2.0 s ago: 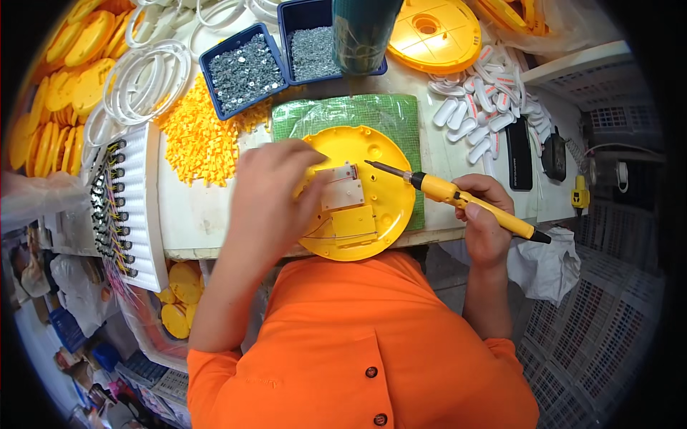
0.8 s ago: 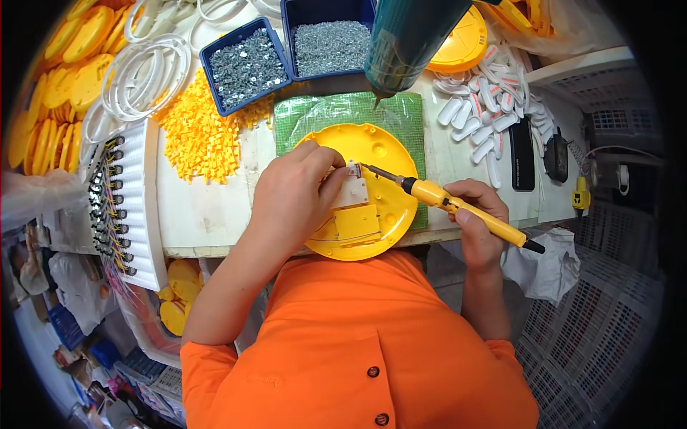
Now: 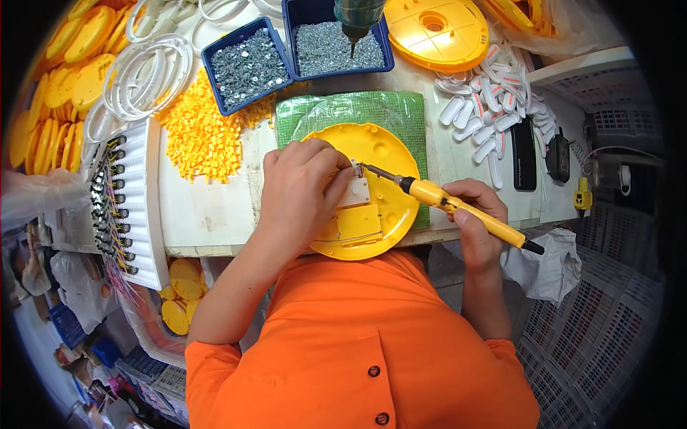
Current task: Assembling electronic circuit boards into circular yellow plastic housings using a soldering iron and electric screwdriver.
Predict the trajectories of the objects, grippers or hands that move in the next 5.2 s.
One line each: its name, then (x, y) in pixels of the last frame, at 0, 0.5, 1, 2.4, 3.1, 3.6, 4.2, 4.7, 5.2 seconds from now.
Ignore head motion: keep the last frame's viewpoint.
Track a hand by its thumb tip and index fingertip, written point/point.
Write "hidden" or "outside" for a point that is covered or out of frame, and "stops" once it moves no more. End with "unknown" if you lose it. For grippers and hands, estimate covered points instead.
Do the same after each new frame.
yellow soldering iron: (450, 203) (463, 199) (593, 234) (593, 201) stops
round yellow housing with circuit board: (356, 191) (356, 191) (343, 191) (351, 184) (338, 187) (341, 189) stops
left hand: (346, 173)/(339, 170) (346, 174)/(338, 173) (331, 177)/(325, 176) (227, 184)/(224, 180) (257, 128)/(250, 130) (256, 128)/(254, 126) (253, 138)/(253, 133) (289, 202)/(291, 188) (289, 203)/(296, 189)
right hand: (459, 212)/(447, 188) (471, 211)/(460, 185) (591, 233)/(594, 221) (291, 236)/(278, 225) (301, 235)/(291, 224) (304, 229)/(295, 219) (304, 221)/(299, 213) (306, 212)/(301, 197) (303, 211)/(294, 195)

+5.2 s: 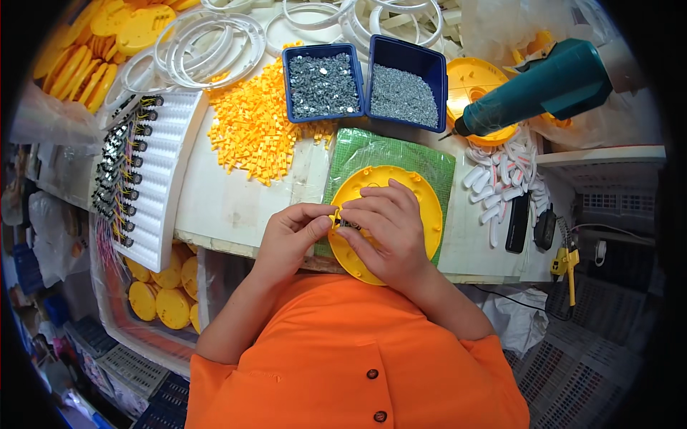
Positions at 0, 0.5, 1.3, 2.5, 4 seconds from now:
white oblong plastic insert: hidden hidden hidden (470, 172) (399, 167)
right hand: (344, 232)/(346, 216) (347, 229)/(345, 205) (345, 235)/(342, 215) (473, 183)/(469, 171) (433, 200)/(431, 191)

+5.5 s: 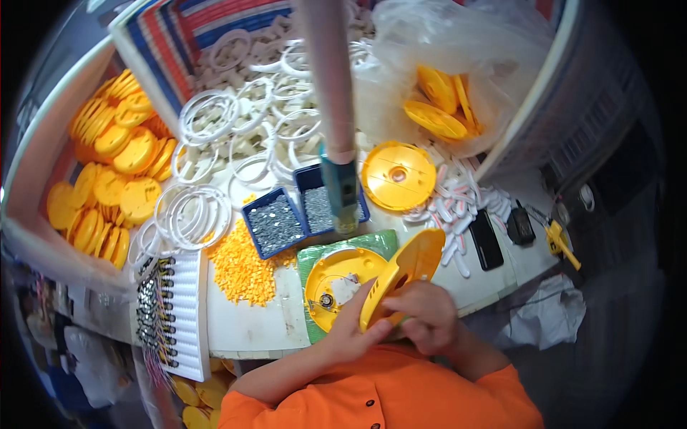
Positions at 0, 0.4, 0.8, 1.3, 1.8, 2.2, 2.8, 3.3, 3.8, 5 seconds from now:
round yellow housing with circuit board: (346, 289) (346, 289) (346, 289) (346, 289) (346, 289) (346, 289) (346, 289) (346, 289) hidden (355, 299)
round yellow cover with center hole: (403, 279) (304, 312) (276, 331) (303, 322) (337, 301) (322, 300) (326, 304) (315, 299) (330, 295) (369, 287)
white plastic ring: hidden hidden (314, 130) (337, 60) (387, 295) (328, 299) (326, 307) (313, 298) (328, 294) hidden
left hand: (387, 329)/(374, 279) (257, 330)/(280, 303) (234, 351)/(249, 324) (246, 339)/(266, 313) (285, 312)/(301, 287) (279, 312)/(281, 285) (270, 327)/(285, 289) (259, 295)/(271, 282) (268, 289)/(282, 277) (314, 300)/(317, 286)
right hand: (410, 311)/(401, 303) (356, 148)/(351, 141) (291, 149)/(284, 147) (387, 42)/(386, 32) (407, 245)/(402, 235) (372, 270)/(369, 257) (367, 265)/(359, 248) (359, 295)/(355, 287) (379, 275)/(353, 271) (366, 301)/(355, 288)

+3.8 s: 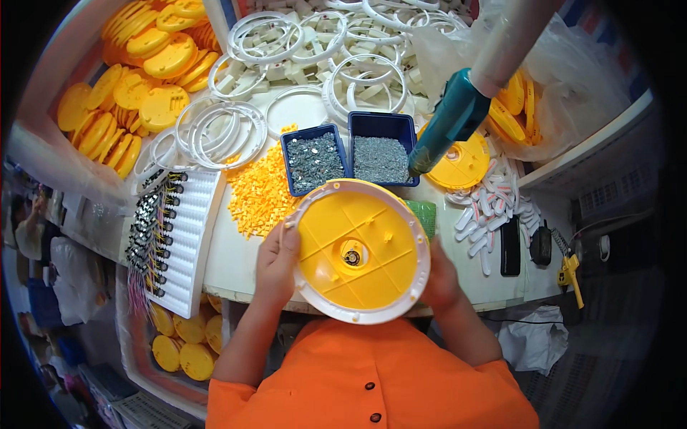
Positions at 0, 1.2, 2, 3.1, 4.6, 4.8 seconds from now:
round yellow housing with circuit board: hidden (381, 263) (386, 254) (379, 247) stops
round yellow cover with center hole: (354, 252) (383, 255) (397, 266) hidden hidden hidden
left hand: (293, 230)/(309, 220) (333, 253)/(339, 239) (369, 267)/(358, 239) (343, 284)/(359, 273) (352, 206)/(356, 198) (345, 244)/(347, 236)
right hand: (417, 245)/(388, 233) (390, 269)/(384, 251) (413, 275)/(424, 240) (410, 284)/(411, 268) (414, 240)/(415, 234) (413, 186)/(415, 179)

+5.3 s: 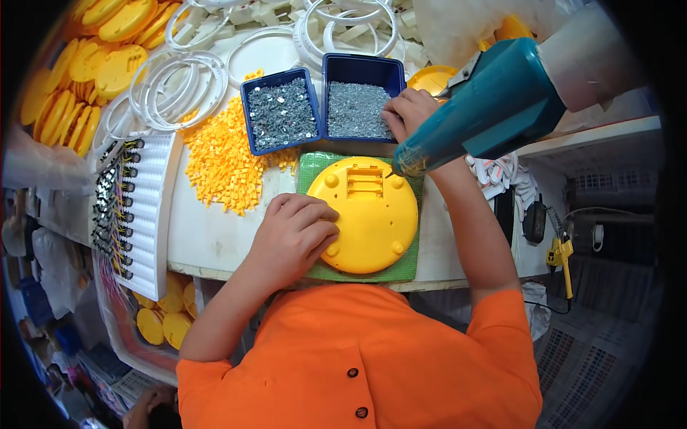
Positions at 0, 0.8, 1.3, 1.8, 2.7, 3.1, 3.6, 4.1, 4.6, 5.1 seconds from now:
left hand: (329, 237)/(332, 230) (340, 119)/(338, 112) (337, 161)/(334, 158) (340, 176)/(338, 173) (330, 127)/(326, 117) (297, 224)/(295, 218) (325, 273)/(325, 268) (347, 265)/(337, 255) (365, 119)/(363, 108) (363, 109)/(358, 103)
right hand: (386, 114)/(391, 114) (399, 173)/(396, 168) (377, 115)/(380, 110) (396, 112)/(395, 107) (429, 222)/(430, 219) (396, 270)/(400, 264) (405, 261)/(410, 258) (397, 134)/(398, 123) (382, 113)/(386, 110) (404, 110)/(402, 104)

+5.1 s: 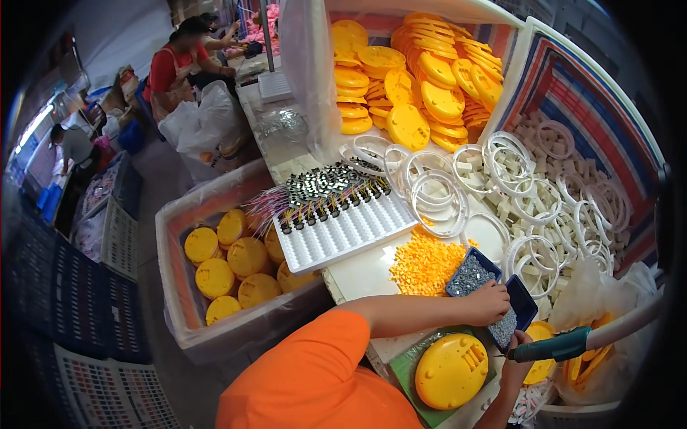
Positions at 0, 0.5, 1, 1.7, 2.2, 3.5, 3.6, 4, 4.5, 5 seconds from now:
teal electric screwdriver: (553, 346) (553, 346) (553, 346) (553, 346) (553, 346) (521, 380) (521, 381) (525, 401) (519, 399) (509, 394)
left hand: (498, 320)/(499, 314) (448, 315)/(451, 311) (415, 319)/(414, 318) (429, 337)/(428, 336) (418, 362)/(432, 339) (441, 353)/(447, 335) (441, 354)/(447, 336) (428, 354)/(437, 336) (474, 372)/(486, 362) (470, 375)/(477, 364)
right hand: (515, 338)/(516, 334) (491, 391)/(493, 390) (464, 397)/(463, 397) (484, 395)/(485, 391) (545, 347)/(550, 324) (539, 393)/(527, 360) (539, 394)/(527, 361) (529, 416)/(524, 376) (525, 422)/(519, 369) (518, 414)/(500, 370)

